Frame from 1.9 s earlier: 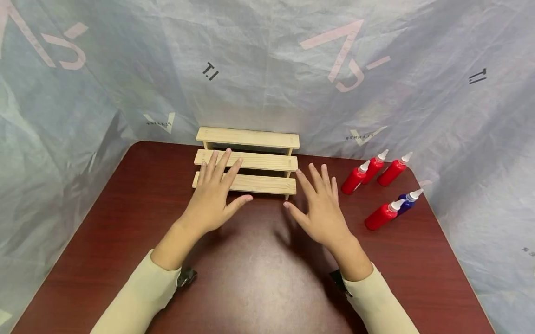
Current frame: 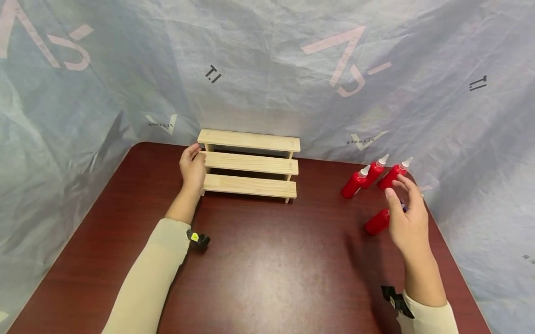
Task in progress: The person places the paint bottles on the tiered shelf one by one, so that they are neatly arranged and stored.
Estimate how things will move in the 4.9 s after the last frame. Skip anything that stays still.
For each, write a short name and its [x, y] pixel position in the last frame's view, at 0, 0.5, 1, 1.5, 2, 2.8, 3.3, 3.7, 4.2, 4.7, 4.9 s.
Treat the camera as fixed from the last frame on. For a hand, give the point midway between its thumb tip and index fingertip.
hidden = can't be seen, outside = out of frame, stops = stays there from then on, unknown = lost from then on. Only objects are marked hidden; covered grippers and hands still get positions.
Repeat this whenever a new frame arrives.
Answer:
red paint bottle with white nozzle: [380, 221] [380, 221] [380, 221] [377, 219] [368, 215] [341, 198] [328, 189] [315, 180] [303, 169] [295, 165] [292, 162]
right hand: [395, 182] [393, 189] [391, 200] [377, 213] [367, 209] [348, 187] [338, 177] [329, 168] [317, 160] [308, 156] [305, 154]

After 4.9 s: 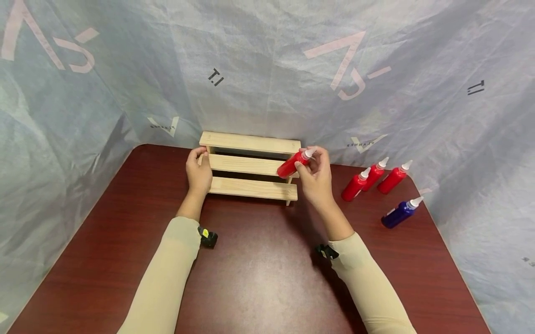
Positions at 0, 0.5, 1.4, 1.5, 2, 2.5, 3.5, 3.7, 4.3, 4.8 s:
red paint bottle with white nozzle: [293, 164] [290, 161] [282, 156] stops
right hand: [306, 156] [299, 153] [285, 146] [284, 146] [283, 149] [282, 152] [283, 154] [285, 156] [306, 160] [325, 168]

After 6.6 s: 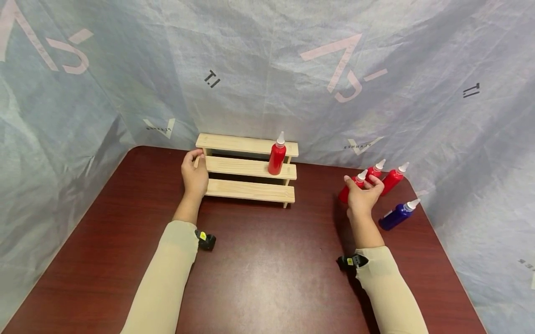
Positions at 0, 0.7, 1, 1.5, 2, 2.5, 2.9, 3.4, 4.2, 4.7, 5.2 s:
red paint bottle with white nozzle: [351, 188] [349, 187] [345, 185] [335, 183] [326, 185] [319, 185] [315, 184] [306, 185] [282, 185] [275, 183] [267, 183]
right hand: [360, 176] [359, 172] [357, 168] [345, 166] [333, 167] [324, 168] [320, 169] [314, 167] [295, 168] [286, 170] [276, 169]

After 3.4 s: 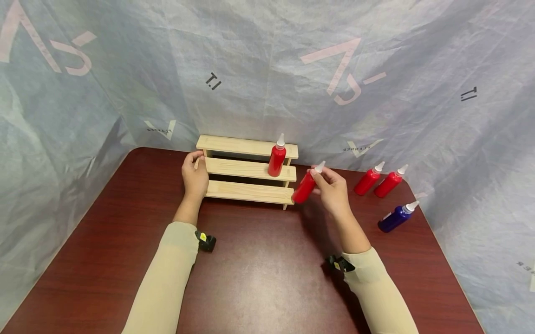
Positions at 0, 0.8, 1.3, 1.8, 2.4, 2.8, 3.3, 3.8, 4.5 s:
red paint bottle with white nozzle: [306, 186] [282, 186] [274, 185] [267, 184] [259, 182] [256, 178] [255, 173] [252, 170] [250, 165]
right hand: [314, 169] [295, 170] [286, 171] [276, 171] [269, 172] [266, 168] [262, 165] [253, 162] [250, 155]

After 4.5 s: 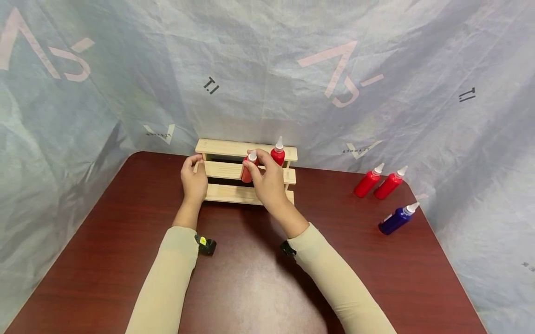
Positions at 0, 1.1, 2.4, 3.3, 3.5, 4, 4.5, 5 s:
right hand: [249, 158] [246, 146] [245, 143] [249, 150] [250, 152] [251, 159] [253, 167] [258, 172]

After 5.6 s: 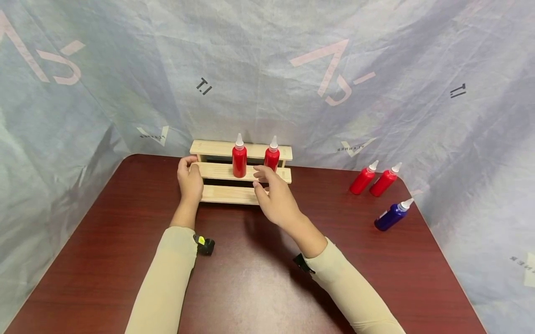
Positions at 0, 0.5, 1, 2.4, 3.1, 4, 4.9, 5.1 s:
right hand: [257, 175] [258, 176] [263, 177] [290, 182] [300, 185] [319, 187] [341, 192] [346, 194]

